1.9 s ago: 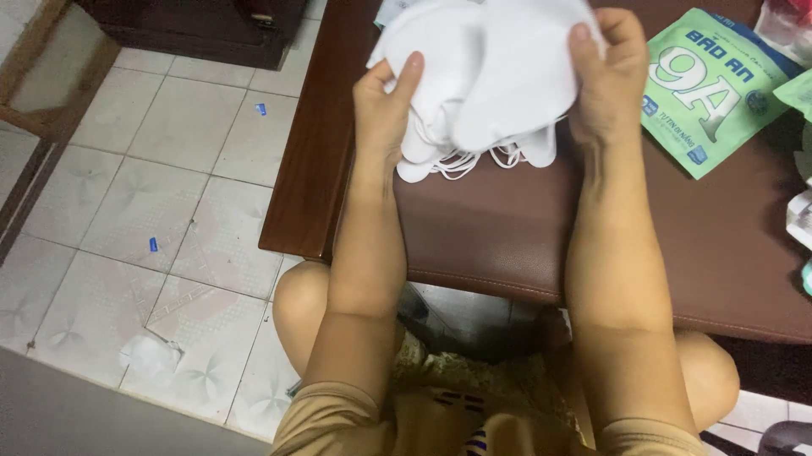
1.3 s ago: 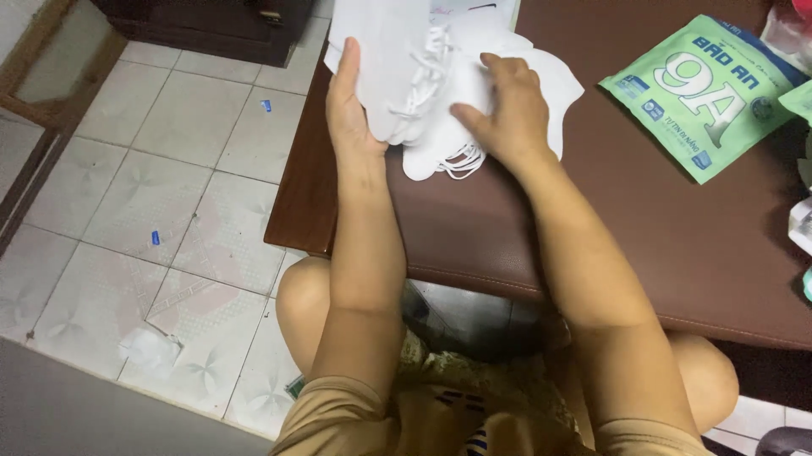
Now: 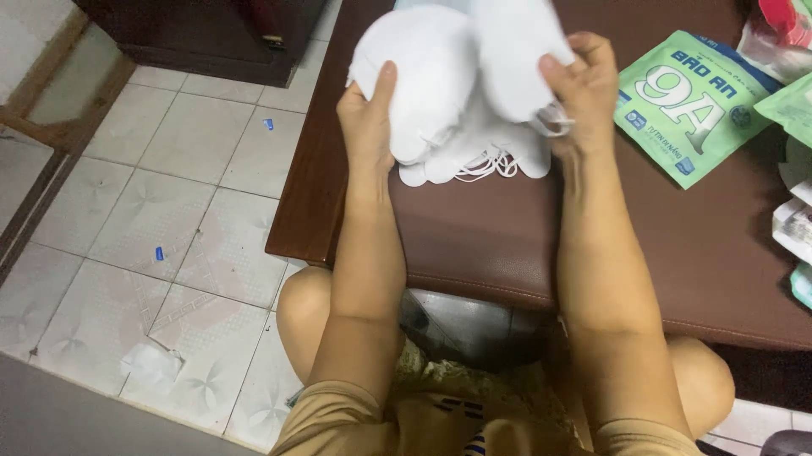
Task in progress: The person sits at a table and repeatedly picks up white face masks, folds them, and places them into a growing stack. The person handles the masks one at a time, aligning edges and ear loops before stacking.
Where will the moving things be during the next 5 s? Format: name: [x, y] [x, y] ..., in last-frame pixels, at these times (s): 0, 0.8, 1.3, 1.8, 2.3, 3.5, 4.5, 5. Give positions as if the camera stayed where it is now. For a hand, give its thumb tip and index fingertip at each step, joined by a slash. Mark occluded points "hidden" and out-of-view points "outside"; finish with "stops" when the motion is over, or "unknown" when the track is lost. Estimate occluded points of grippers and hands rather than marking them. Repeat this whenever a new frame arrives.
stack of white face masks: [416, 79] [404, 84] [408, 90] [439, 106] [387, 75] [377, 66] [444, 104] [394, 75]
white folded face mask: hidden [483, 98] [513, 57] [456, 93] hidden hidden hidden hidden
white folded face mask: hidden hidden hidden hidden [478, 98] [461, 86] [461, 91] hidden
left hand: [391, 67]/[393, 62] [378, 79]/[323, 36] [383, 89]/[400, 72] [424, 76]/[414, 102] [355, 64]/[364, 59] [338, 65]/[348, 68] [403, 68]/[413, 82] [367, 66]/[373, 63]
right hand: [539, 63]/[570, 44] [487, 107]/[502, 84] [560, 47]/[570, 48] [506, 66]/[511, 67] [485, 114]/[504, 84] [442, 117]/[472, 68] [520, 62]/[515, 64] [531, 103]/[565, 72]

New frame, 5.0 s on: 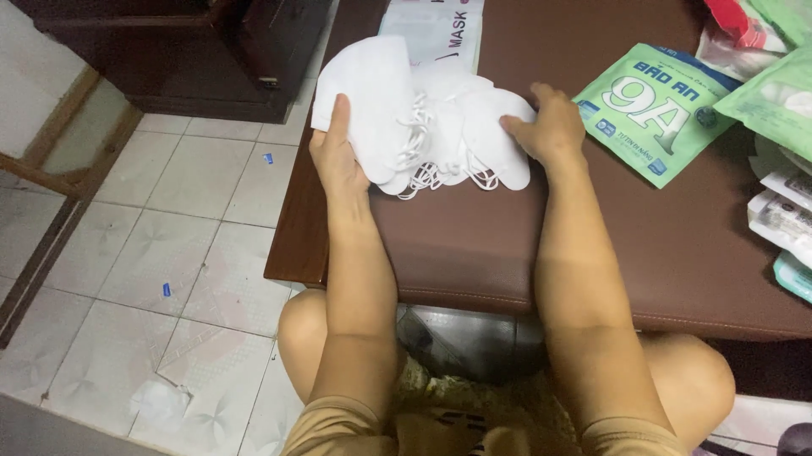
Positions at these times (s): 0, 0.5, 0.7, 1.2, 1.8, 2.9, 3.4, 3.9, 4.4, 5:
stack of white face masks: [370, 104] [381, 113] [386, 113] [420, 129] [358, 103] [393, 120] [404, 122] [409, 133] [411, 130] [396, 114]
white folded face mask: [495, 133] [486, 137] [498, 118] [432, 119] hidden hidden hidden hidden hidden hidden
white folded face mask: hidden hidden hidden hidden [452, 117] [472, 72] hidden hidden hidden hidden
white folded face mask: hidden hidden hidden hidden hidden hidden [477, 115] [472, 114] [478, 113] [503, 69]
left hand: [344, 97]/[351, 95] [359, 90]/[354, 95] [362, 99]/[364, 100] [405, 110]/[405, 105] [333, 101]/[351, 91] [371, 102]/[369, 95] [381, 108]/[378, 99] [400, 105]/[377, 104] [387, 108]/[357, 94] [365, 98]/[359, 89]
right hand: [504, 119]/[533, 89] [524, 112]/[524, 110] [535, 81]/[540, 76] [438, 109]/[457, 68] [471, 92]/[477, 74] [511, 70]/[511, 70] [471, 112]/[489, 86] [479, 112]/[486, 101] [482, 111]/[510, 79] [532, 70]/[541, 65]

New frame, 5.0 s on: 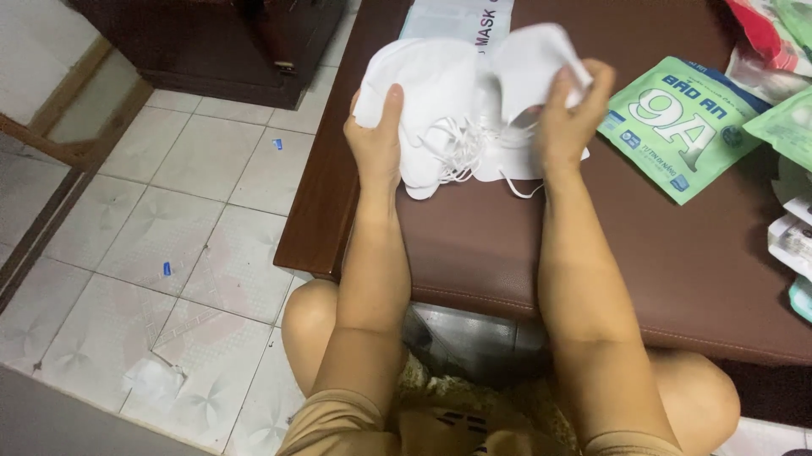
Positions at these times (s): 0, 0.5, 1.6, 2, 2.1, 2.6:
stack of white face masks: [425, 108] [434, 118] [395, 86] [398, 90] [405, 95] [418, 104]
white folded face mask: [535, 70] [471, 97] hidden hidden hidden hidden
white folded face mask: [527, 149] [527, 149] [521, 153] [514, 169] [513, 168] [533, 159]
left hand: [396, 88]/[389, 79] [433, 97]/[431, 86] [372, 86]/[368, 69] [379, 89]/[373, 70] [386, 89]/[380, 74] [412, 87]/[385, 85]
right hand: [565, 73]/[575, 69] [477, 102]/[517, 60] [553, 135]/[543, 124] [534, 144]/[536, 137] [535, 143]/[534, 142] [540, 130]/[544, 117]

